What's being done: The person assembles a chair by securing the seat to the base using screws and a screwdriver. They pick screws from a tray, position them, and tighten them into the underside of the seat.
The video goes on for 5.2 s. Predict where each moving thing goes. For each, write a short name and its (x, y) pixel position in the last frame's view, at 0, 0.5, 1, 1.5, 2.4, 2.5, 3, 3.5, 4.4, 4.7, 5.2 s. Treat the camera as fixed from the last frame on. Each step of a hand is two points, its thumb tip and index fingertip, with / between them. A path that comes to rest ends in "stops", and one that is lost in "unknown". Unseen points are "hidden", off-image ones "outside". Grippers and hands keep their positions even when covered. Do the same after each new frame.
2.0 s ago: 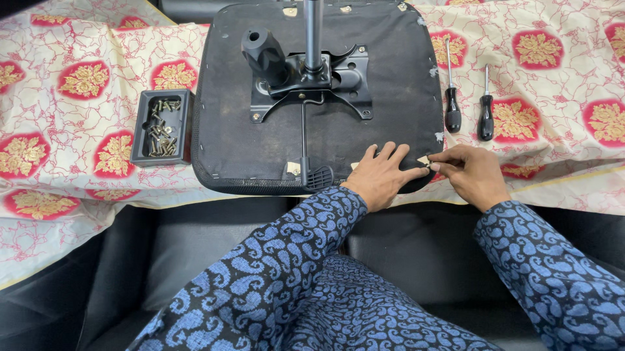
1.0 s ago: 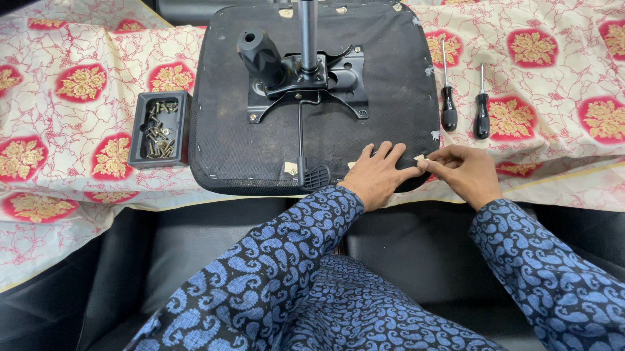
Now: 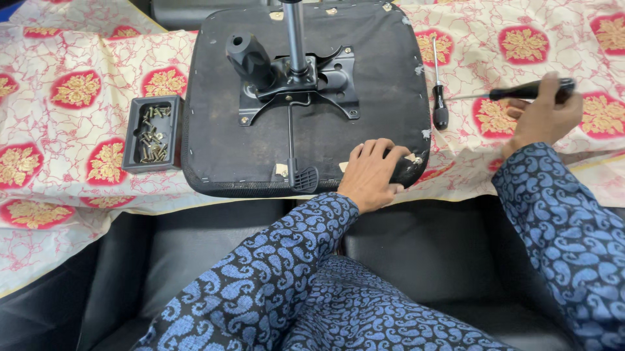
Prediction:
black-handled screwdriver: (508, 94) (496, 125) (480, 134) (469, 134) (474, 139) (473, 138) (465, 139) (464, 136) (464, 135) (461, 135) (458, 129)
left hand: (401, 188)/(407, 154) (420, 171)/(420, 151) (418, 167)/(418, 158) (419, 169)/(416, 160) (413, 168)/(414, 160) (416, 170)/(415, 160) (416, 170)/(416, 157) (413, 168)/(418, 159) (416, 170)/(417, 161) stops
right hand: (557, 74)/(551, 86) (513, 98)/(559, 79) (489, 113)/(529, 94) (492, 130)/(514, 89) (473, 113)/(499, 94) (472, 115)/(500, 94) (474, 114)/(488, 94) (472, 118)/(494, 80) (488, 117)/(499, 82) (471, 109)/(486, 90) (472, 110)/(487, 82)

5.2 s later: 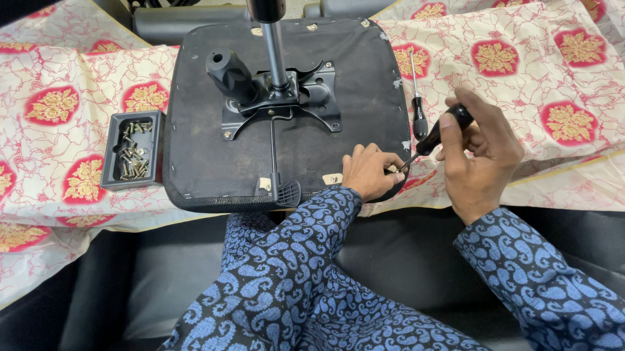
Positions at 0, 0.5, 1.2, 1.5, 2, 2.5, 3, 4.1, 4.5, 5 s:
right hand: (448, 122)/(461, 96) (461, 125)/(469, 93) (442, 112)/(448, 96) (454, 128)/(456, 97) (444, 116)/(445, 98) (429, 113)/(438, 99) (443, 120)/(446, 92) (447, 107)/(451, 85) (457, 124)/(463, 90) (456, 121)/(457, 89)

